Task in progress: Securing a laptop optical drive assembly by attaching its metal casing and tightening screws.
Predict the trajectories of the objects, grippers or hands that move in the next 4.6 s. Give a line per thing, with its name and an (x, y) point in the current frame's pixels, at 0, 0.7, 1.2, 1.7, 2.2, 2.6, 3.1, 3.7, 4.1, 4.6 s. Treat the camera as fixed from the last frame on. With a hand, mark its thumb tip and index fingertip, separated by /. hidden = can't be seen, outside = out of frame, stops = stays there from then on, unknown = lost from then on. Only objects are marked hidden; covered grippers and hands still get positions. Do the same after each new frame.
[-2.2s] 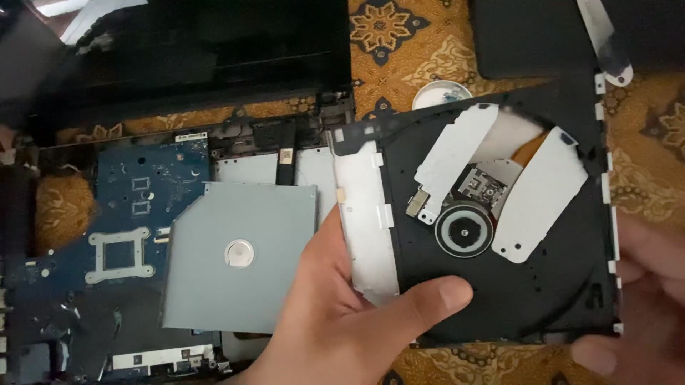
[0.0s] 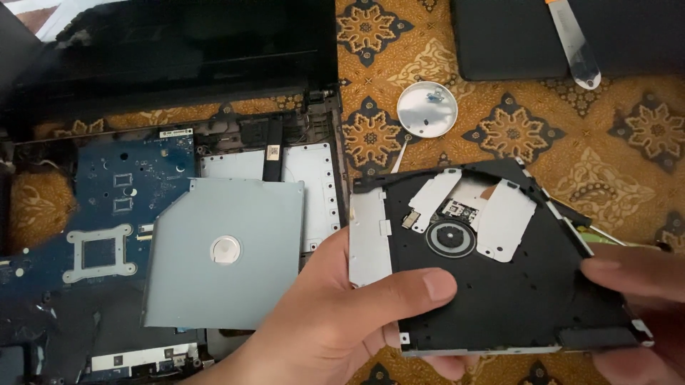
laptop optical drive assembly: (487, 260) (554, 264) (539, 289) (491, 262) (480, 259) (478, 230) (453, 211) (460, 241) (464, 283) (457, 282)
left hand: (445, 268)/(446, 215) (408, 252)/(381, 310) (487, 308)/(452, 227) (451, 330)/(479, 295) (439, 340)/(444, 288) (420, 317)/(435, 290) (428, 335)/(432, 319) (485, 329)/(475, 290) (501, 360)/(440, 188) (509, 358)/(453, 197)

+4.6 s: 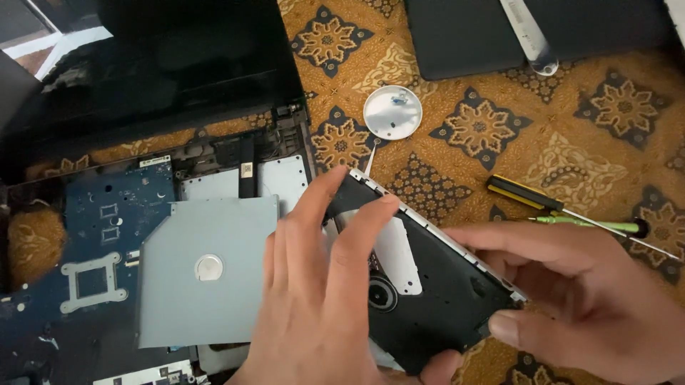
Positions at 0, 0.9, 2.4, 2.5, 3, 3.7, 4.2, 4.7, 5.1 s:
laptop optical drive assembly: (412, 278) (441, 296) (474, 240) (477, 241) (486, 240) (486, 237) (475, 229) (465, 210) (464, 208)
left hand: (465, 346)/(397, 197) (405, 277)/(395, 218) (393, 307)/(425, 235) (397, 313)/(430, 240) (399, 318)/(429, 234) (392, 305)/(417, 233) (384, 285)/(402, 223) (378, 254)/(395, 212) (377, 247)/(392, 205)
right hand: (487, 312)/(436, 228) (538, 240)/(499, 212) (510, 211)/(480, 167) (512, 213)/(485, 168) (523, 207)/(500, 167) (530, 205)/(513, 157) (513, 201)/(501, 152) (499, 184)/(476, 134) (501, 178)/(482, 131)

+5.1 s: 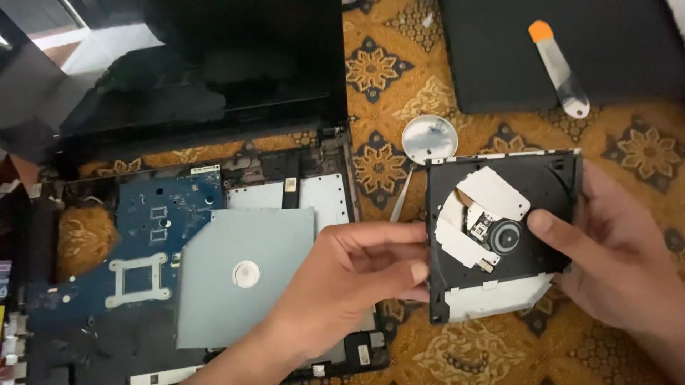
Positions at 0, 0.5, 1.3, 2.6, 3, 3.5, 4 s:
laptop optical drive assembly: (501, 235) (505, 221) (517, 220) (523, 307) (550, 351) (542, 329) (532, 332)
yellow and black screwdriver: hidden hidden hidden (572, 237) (575, 226) outside outside
left hand: (419, 267)/(431, 227) (409, 247)/(416, 209) (416, 253)/(423, 223) (432, 293)/(445, 266) (465, 311)/(493, 297) (479, 309)/(491, 286) (471, 310)/(488, 287)
right hand: (536, 209)/(517, 163) (550, 228)/(528, 150) (549, 230)/(544, 156) (616, 276)/(611, 244) (614, 263)/(601, 249) outside (663, 263)/(558, 259)

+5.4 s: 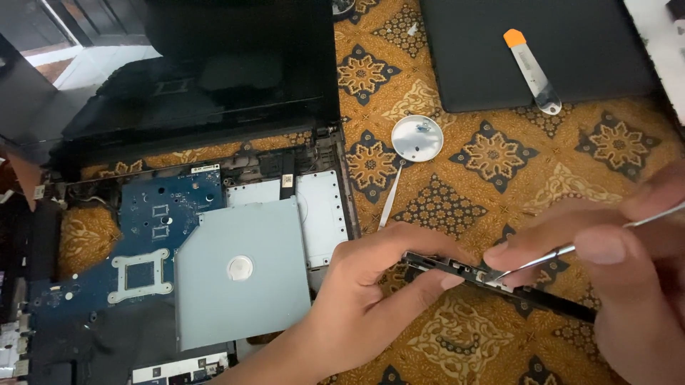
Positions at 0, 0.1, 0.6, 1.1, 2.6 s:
laptop optical drive assembly: (498, 284) (497, 284) (498, 282) (502, 289) (528, 317)
yellow and black screwdriver: (632, 226) (631, 229) (634, 230) (639, 238) (627, 176)
left hand: (453, 273)/(465, 255) (452, 271)/(466, 253) (449, 271)/(459, 254) (450, 278)/(460, 265) (461, 297)/(482, 273)
right hand: (582, 225)/(496, 248) (593, 226)/(495, 249) (590, 223)/(496, 251) (602, 229)/(498, 260) (606, 216)/(619, 225)

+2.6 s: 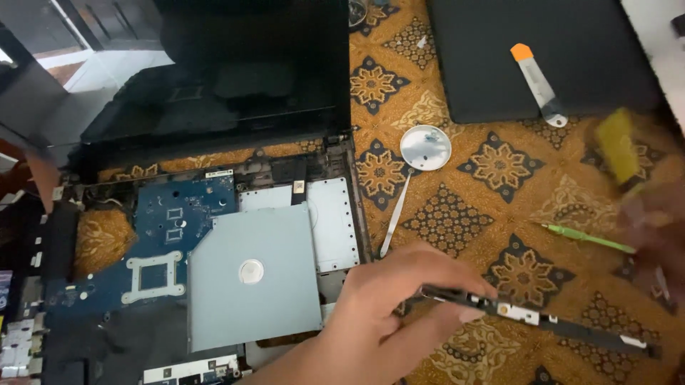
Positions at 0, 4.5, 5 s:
laptop optical drive assembly: (535, 321) (508, 266) (515, 283)
left hand: (469, 301)/(490, 278) (457, 278)/(471, 249) (466, 283)/(472, 268)

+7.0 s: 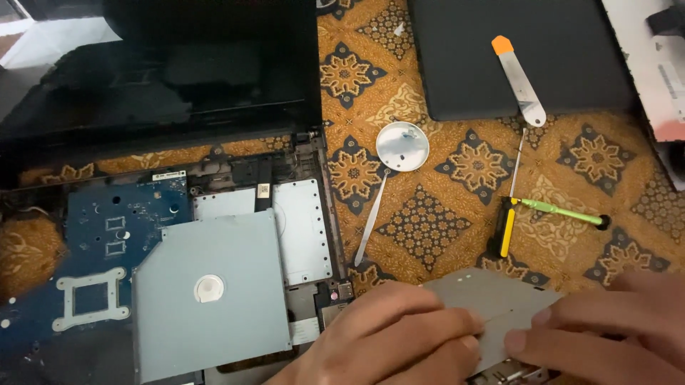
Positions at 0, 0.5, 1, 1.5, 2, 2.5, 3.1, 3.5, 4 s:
laptop optical drive assembly: (492, 321) (491, 322) (494, 323) (499, 326) (530, 339) (515, 311) (461, 292) (464, 283) (522, 274)
left hand: (468, 383)/(485, 341) outside/(486, 343) (472, 383)/(482, 347) outside/(489, 351) outside/(502, 341) outside outside outside/(406, 372) outside/(413, 382)
right hand: outside/(509, 329) outside/(495, 335) outside/(497, 339) outside/(521, 351) (645, 346)/(676, 326) outside outside/(682, 300) (667, 292)/(679, 302) outside/(670, 211)

